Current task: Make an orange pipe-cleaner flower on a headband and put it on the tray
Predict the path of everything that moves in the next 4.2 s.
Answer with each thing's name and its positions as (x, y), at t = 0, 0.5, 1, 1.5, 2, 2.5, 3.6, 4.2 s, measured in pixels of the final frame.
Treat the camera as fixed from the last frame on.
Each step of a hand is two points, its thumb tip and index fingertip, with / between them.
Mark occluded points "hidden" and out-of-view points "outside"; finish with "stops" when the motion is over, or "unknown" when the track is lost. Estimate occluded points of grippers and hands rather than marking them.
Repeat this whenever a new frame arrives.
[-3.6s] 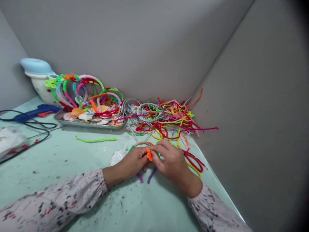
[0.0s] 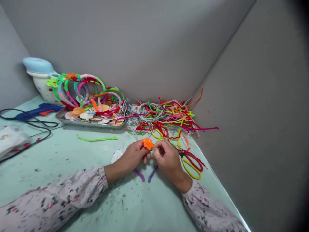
orange pipe-cleaner flower: (148, 144) (146, 143) (147, 144) (148, 147) (148, 146) (149, 148) (149, 152) (154, 149)
left hand: (151, 148)/(150, 152) (150, 148)/(149, 150) (151, 149)/(149, 151) (149, 152)/(149, 154) (150, 151)/(149, 153) (151, 152)/(151, 155) (153, 155)/(149, 162) (151, 150)/(152, 145)
right hand: (157, 149)/(155, 150) (159, 146)/(157, 147) (158, 148)/(155, 148) (157, 152)/(155, 154) (159, 150)/(156, 151) (157, 151)/(154, 152) (155, 154)/(151, 150) (158, 146)/(159, 144)

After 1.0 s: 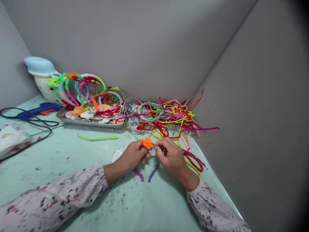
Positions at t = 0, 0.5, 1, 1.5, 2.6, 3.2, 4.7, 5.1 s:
orange pipe-cleaner flower: (148, 144) (149, 146) (149, 145) (149, 147) (149, 151) (155, 148) (151, 154) (152, 152)
left hand: (151, 148)/(150, 151) (149, 151)/(150, 154) (150, 150)/(150, 152) (151, 152)/(151, 154) (153, 154)/(150, 161) (151, 150)/(153, 144) (151, 151)/(151, 151) (150, 150)/(152, 149)
right hand: (158, 148)/(156, 148) (158, 151)/(156, 153) (160, 149)/(157, 151) (158, 150)/(154, 151) (156, 153)/(151, 149) (159, 146)/(160, 143) (154, 152)/(153, 152) (155, 149)/(155, 148)

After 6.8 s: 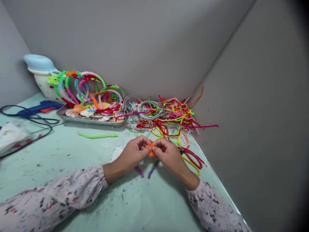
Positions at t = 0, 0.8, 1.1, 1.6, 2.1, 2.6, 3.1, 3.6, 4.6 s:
orange pipe-cleaner flower: (151, 150) (152, 150) (153, 150) (147, 139) (148, 139) (148, 138) (148, 139) (147, 135) (148, 136)
left hand: (152, 148)/(152, 146) (151, 150)/(151, 147) (152, 149)/(152, 146) (148, 140)/(146, 140) (148, 139)/(145, 136) (147, 139)/(146, 137) (144, 138)/(149, 137) (145, 139)/(147, 137) (146, 137)/(147, 139)
right hand: (153, 148)/(152, 148) (156, 148)/(154, 146) (156, 149)/(155, 148) (155, 146)/(153, 144) (157, 162)/(154, 165) (157, 162)/(156, 166) (155, 149)/(155, 152) (151, 140)/(151, 141) (153, 141)/(150, 140)

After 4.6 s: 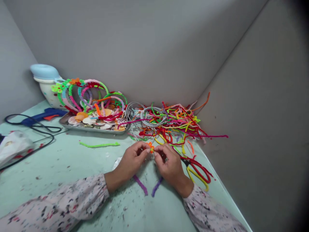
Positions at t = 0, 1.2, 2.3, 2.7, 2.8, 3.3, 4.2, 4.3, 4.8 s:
left hand: (149, 149)/(150, 151) (150, 152)/(151, 154) (150, 152)/(151, 154) (153, 153)/(152, 155) (152, 151)/(150, 158) (153, 154)/(149, 155) (152, 154)/(153, 153) stops
right hand: (157, 153)/(154, 152) (158, 154)/(156, 155) (158, 155)/(156, 156) (162, 153)/(160, 153) (162, 152)/(160, 152) (166, 151)/(164, 159) (157, 154)/(153, 153) (157, 154)/(153, 151) (159, 154)/(153, 147)

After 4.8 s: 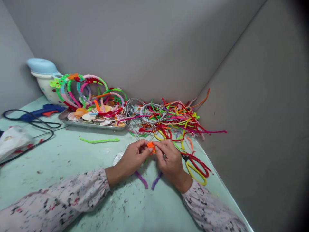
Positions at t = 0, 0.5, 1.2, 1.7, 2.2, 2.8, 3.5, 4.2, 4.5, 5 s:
orange pipe-cleaner flower: (151, 147) (152, 148) (151, 148) (145, 139) (146, 140) (146, 141) stops
left hand: (151, 149)/(153, 149) (151, 151)/(154, 151) (151, 150)/(153, 151) (145, 140)/(145, 142) (147, 140)/(146, 142) stops
right hand: (158, 149)/(152, 142) (157, 148)/(153, 145) (155, 148)/(153, 147) (152, 159)/(148, 158) (151, 156)/(148, 158) (151, 152)/(150, 156) (152, 150)/(151, 154) (151, 151)/(151, 155) (152, 151)/(150, 155) (156, 146)/(155, 150)

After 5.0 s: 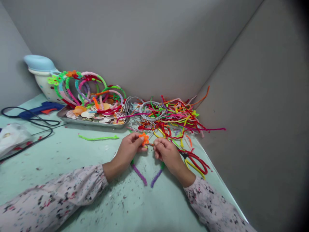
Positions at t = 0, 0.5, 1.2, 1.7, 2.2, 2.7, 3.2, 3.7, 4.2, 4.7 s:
orange pipe-cleaner flower: (144, 139) (149, 146) (149, 147) (151, 147) (150, 147) (151, 147) (151, 147) (150, 147) (151, 147) (145, 140)
left hand: (147, 137)/(145, 140) (150, 145)/(151, 147) (149, 146)/(150, 148) (151, 149)/(152, 150) (150, 147)/(151, 148) (151, 149)/(152, 149) (150, 148)/(151, 149) (150, 149)/(151, 149) (150, 148)/(151, 149) (148, 140)/(145, 142)

